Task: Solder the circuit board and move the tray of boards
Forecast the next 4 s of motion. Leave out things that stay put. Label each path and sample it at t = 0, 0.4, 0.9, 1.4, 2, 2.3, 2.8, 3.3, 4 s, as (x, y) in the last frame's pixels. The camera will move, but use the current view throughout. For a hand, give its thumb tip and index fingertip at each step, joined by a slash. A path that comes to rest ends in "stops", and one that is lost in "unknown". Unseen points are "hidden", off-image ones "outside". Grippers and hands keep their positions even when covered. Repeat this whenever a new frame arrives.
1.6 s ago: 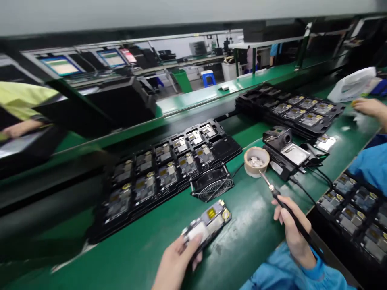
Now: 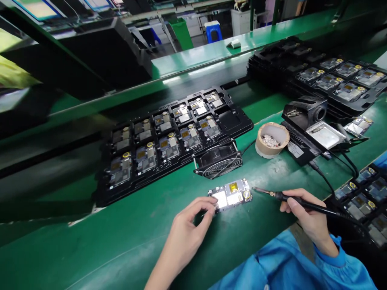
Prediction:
black soldering iron: (298, 201) (295, 202) (294, 204) (295, 206) (295, 206) (297, 205) (293, 209) stops
thin solder wire: (223, 207) (224, 207) (226, 206) (228, 205) (228, 209) (227, 209) (228, 209) (231, 206) (236, 204)
left hand: (212, 207)/(214, 215) (212, 208)/(215, 215) (216, 205)/(218, 213) (221, 202)/(222, 210) (216, 216)/(219, 224) (216, 216)/(220, 224) (215, 216)/(219, 225) (219, 212)/(224, 219) (225, 207)/(228, 214)
right hand: (286, 197)/(282, 196) (280, 200)/(276, 197) (279, 201)/(274, 199) (280, 202)/(274, 200) (282, 203)/(277, 201) (287, 203)/(281, 201) (280, 208)/(274, 207) stops

